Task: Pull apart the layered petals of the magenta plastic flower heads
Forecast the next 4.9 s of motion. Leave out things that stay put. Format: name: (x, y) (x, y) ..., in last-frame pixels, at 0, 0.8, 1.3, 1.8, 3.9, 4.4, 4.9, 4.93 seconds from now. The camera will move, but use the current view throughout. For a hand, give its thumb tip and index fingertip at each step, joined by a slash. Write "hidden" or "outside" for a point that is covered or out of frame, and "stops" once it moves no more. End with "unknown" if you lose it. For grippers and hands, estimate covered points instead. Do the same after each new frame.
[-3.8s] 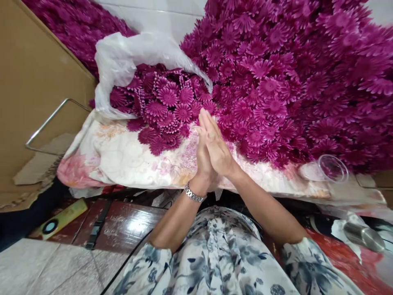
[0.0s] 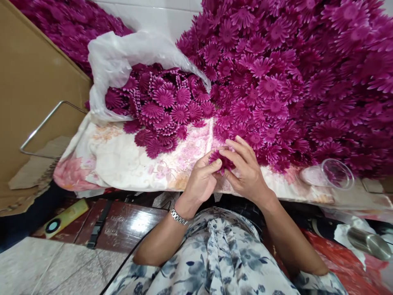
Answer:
magenta plastic flower head (stacked petal layers): (222, 161) (229, 166) (229, 164) (230, 168) hidden hidden hidden hidden
left hand: (221, 157)/(223, 148) (227, 157)/(233, 155) (232, 166)/(238, 158) (233, 172)/(236, 158) (201, 136)/(213, 125) (203, 130)/(213, 118) (206, 134)/(226, 124) (205, 131)/(226, 124)
right hand: (223, 170)/(220, 152) (235, 166)/(233, 156) (231, 167)/(231, 165) (237, 166)/(234, 169) (204, 126)/(213, 98) (189, 147)/(199, 110) (172, 167)/(177, 120) (174, 167)/(179, 119)

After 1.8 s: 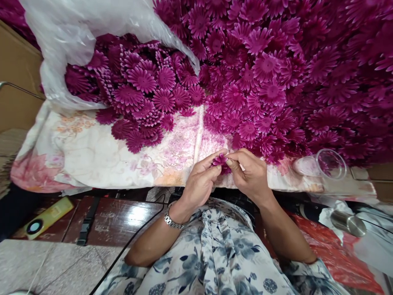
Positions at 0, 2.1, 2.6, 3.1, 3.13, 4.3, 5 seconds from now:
magenta plastic flower head (stacked petal layers): (222, 163) hidden hidden hidden hidden (220, 146) (220, 160)
left hand: (225, 167)/(228, 152) (185, 127)/(201, 114) (187, 120)/(201, 105) (189, 124)/(215, 112) (189, 121)/(216, 112) (212, 142)/(215, 147) (228, 166)/(228, 150)
right hand: (229, 160)/(226, 164) (187, 114)/(199, 79) (171, 140)/(181, 94) (148, 167)/(151, 107) (151, 166)/(154, 106) (233, 152)/(223, 148) (225, 162)/(224, 162)

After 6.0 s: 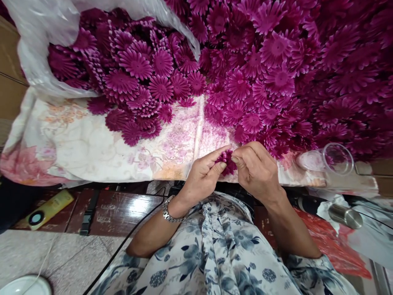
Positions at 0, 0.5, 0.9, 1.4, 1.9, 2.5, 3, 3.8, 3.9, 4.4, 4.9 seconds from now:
magenta plastic flower head (stacked petal layers): (227, 162) (225, 158) (224, 164) (222, 160) (224, 160) (219, 155) (219, 158) (217, 159) (218, 158) (223, 159) (220, 154)
left hand: (228, 163)/(231, 147) (227, 157)/(228, 144) (227, 162)/(231, 151) (229, 162)/(228, 153) (225, 158)/(227, 159) (227, 156)/(229, 154) (222, 157)/(224, 156) (220, 158)/(223, 157) (220, 157)/(223, 156) (224, 159)/(228, 156) (224, 153)/(225, 155)
right hand: (239, 158)/(235, 163) (274, 120)/(279, 108) (222, 163)/(225, 161) (229, 158)/(226, 160) (238, 152)/(235, 156) (224, 158)/(223, 161) (286, 119)/(292, 104) (281, 126)/(281, 115) (281, 122)/(292, 102) (231, 151)/(229, 155) (229, 154)/(231, 148)

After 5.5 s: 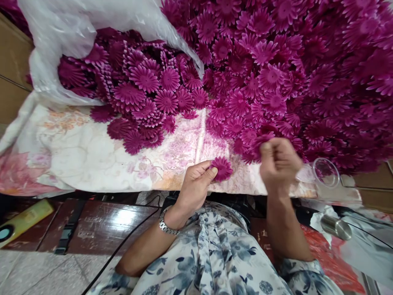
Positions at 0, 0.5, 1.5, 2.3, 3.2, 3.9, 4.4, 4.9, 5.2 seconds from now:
left hand: (224, 168)/(224, 173) (224, 167)/(225, 172) (225, 169)/(224, 175) (224, 170)/(223, 177) (224, 168)/(219, 179) (225, 169)/(225, 175) (223, 166)/(223, 173) (223, 168)/(219, 181) (224, 167)/(223, 174)
right hand: (269, 143)/(263, 143) (221, 169)/(221, 171) (228, 162)/(226, 166) (230, 162)/(229, 166) (254, 149)/(252, 151) (225, 166)/(224, 171) (253, 150)/(253, 141) (260, 149)/(256, 148) (268, 146)/(272, 132)

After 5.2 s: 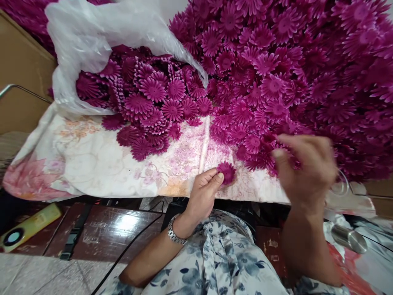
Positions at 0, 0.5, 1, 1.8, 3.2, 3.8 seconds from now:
right hand: (272, 153)/(275, 140) (232, 171)/(229, 175) (244, 166)/(242, 169) (230, 173)/(229, 178) (229, 177)/(231, 178) (232, 180)/(226, 178)

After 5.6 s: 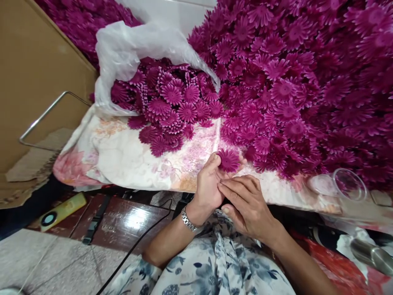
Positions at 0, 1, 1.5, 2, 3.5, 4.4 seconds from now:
magenta plastic flower head (stacked petal layers): (228, 161) hidden hidden hidden (223, 168) (228, 171)
left hand: (222, 153)/(224, 158) (212, 151)/(229, 141) (211, 145)/(224, 134) unknown
right hand: (226, 206)/(221, 189) (210, 156)/(205, 130) (216, 160)/(210, 124) (216, 149)/(219, 113) (232, 175)/(232, 165) (230, 176)/(234, 174)

